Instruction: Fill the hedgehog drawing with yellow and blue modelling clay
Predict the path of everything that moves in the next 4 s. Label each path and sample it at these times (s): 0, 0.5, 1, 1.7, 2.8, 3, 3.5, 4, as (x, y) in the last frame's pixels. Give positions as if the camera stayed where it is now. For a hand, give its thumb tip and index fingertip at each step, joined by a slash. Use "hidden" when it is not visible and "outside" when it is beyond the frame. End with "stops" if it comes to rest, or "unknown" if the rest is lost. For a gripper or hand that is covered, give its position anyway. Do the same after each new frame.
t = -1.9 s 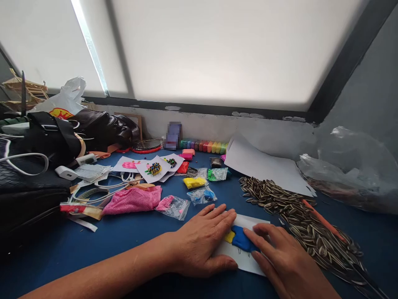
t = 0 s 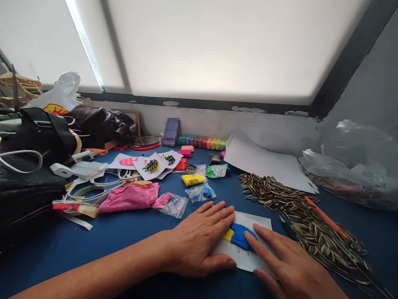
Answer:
right hand: (256, 264)/(246, 234) (259, 266)/(249, 234) (255, 268)/(244, 235) (247, 268)/(238, 238) (249, 268)/(242, 238) (251, 267)/(243, 240) (254, 266)/(249, 234) (252, 265)/(245, 230)

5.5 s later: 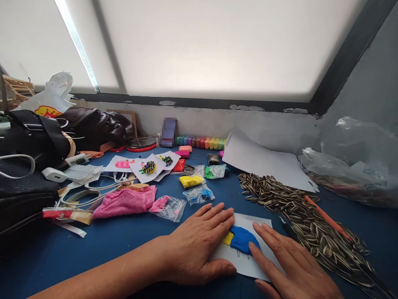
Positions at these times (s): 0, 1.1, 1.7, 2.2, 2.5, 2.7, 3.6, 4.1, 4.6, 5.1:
small bag of blue clay: (199, 194) (199, 194) (199, 194) (199, 194) (199, 194) (199, 194) (199, 194) (199, 194) (206, 192) (213, 197)
right hand: (256, 275)/(248, 245) (253, 272)/(248, 237) (248, 275)/(242, 236) (244, 256)/(238, 226) (237, 259)/(233, 228) (239, 259)/(235, 229) (245, 255)/(239, 223) (249, 264)/(244, 227) (256, 260)/(249, 228) (267, 250)/(257, 224)

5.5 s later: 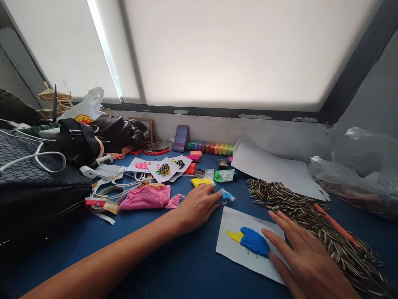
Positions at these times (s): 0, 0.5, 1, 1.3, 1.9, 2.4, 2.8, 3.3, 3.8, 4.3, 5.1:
small bag of black clay: (202, 174) (202, 174) (203, 173) (203, 173) (204, 173) (210, 172) (224, 180) (248, 245) (246, 255) (250, 263) (254, 247)
small bag of green clay: (224, 175) (226, 178) (223, 181) (218, 168) (229, 189) stops
left hand: (218, 205)/(222, 198) (221, 190)/(222, 189) (214, 185)/(218, 185) (212, 168)/(218, 165) (209, 185)/(217, 181) (211, 169)/(210, 163) (222, 172)/(221, 176) (252, 240)/(252, 248) (259, 250)/(255, 261) (259, 253)/(256, 268) (257, 244)/(258, 249)
right hand: (274, 249)/(261, 230) (280, 248)/(266, 234) (263, 267)/(258, 258) (267, 266)/(258, 259) (268, 263)/(258, 259) (268, 265)/(259, 259) (272, 255)/(260, 232) (270, 240)/(261, 254) (268, 249)/(265, 276) (258, 269)/(269, 282) (270, 248)/(261, 249)

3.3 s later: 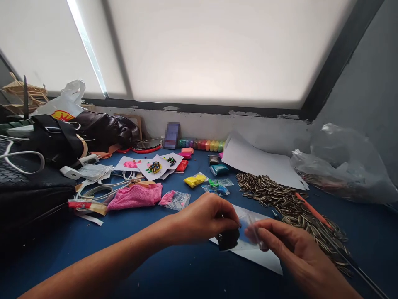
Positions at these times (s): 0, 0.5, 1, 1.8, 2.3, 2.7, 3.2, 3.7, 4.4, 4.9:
small bag of black clay: (235, 233) (234, 241) (236, 249) (240, 234) (239, 242) (240, 250) (243, 249) (242, 251) (241, 247) (243, 251)
left hand: (240, 228)/(239, 235) (245, 236)/(242, 247) (245, 239)/(242, 252) (244, 231)/(245, 236) (248, 235)/(243, 239) (248, 234)/(233, 248) (249, 243)/(244, 253) (249, 240)/(247, 254) (247, 264)/(253, 255) (245, 255)/(256, 253)
right hand: (255, 227)/(248, 239) (253, 235)/(250, 258) (245, 253)/(254, 264) (255, 234)/(248, 235) (251, 238)/(247, 246) (246, 243)/(245, 249) (249, 246)/(246, 250) (253, 244)/(246, 244) (253, 245)/(253, 253) (252, 247)/(247, 251)

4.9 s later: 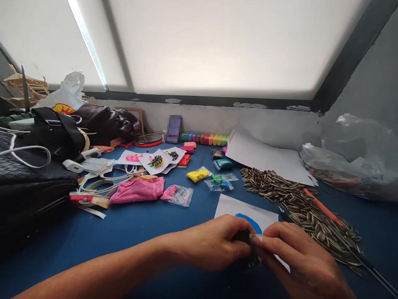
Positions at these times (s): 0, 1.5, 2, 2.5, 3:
small bag of black clay: (249, 249) (241, 229) (221, 208) (208, 193) (208, 193)
tiny piece of black clay: hidden (259, 233) (269, 224) (260, 235) (259, 232)
left hand: (251, 253)/(263, 251) (258, 226)/(248, 234) (222, 191)/(228, 192) (270, 241)/(266, 255) (256, 221)/(260, 232)
right hand: (259, 245)/(253, 249) (266, 239)/(264, 236) (272, 224)/(267, 225) (264, 250)/(254, 239) (268, 235)/(258, 230)

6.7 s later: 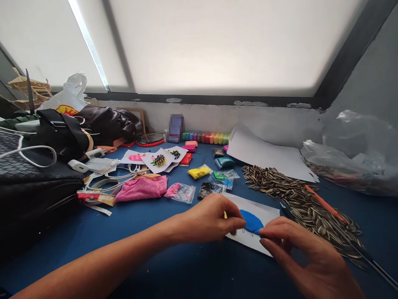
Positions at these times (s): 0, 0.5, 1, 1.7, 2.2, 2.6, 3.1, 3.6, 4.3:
tiny piece of black clay: (261, 236) (257, 227) (244, 214) (243, 209) (243, 215) (244, 217) (243, 211) (255, 218) (254, 212)
left hand: (245, 224)/(245, 233) (227, 231)/(232, 213) (230, 233)/(230, 212) (230, 209)/(235, 210) (248, 218)/(243, 222) (248, 220)/(244, 223) (243, 215)/(243, 219) (237, 215)/(245, 216) (247, 208)/(245, 213)
right hand: (261, 241)/(259, 239) (258, 232)/(254, 228) (243, 216)/(243, 221) (243, 214)/(240, 210) (244, 220)/(238, 211) (246, 219)/(242, 216) (257, 212)/(253, 206) (255, 217)/(252, 223) (254, 211)/(256, 227)

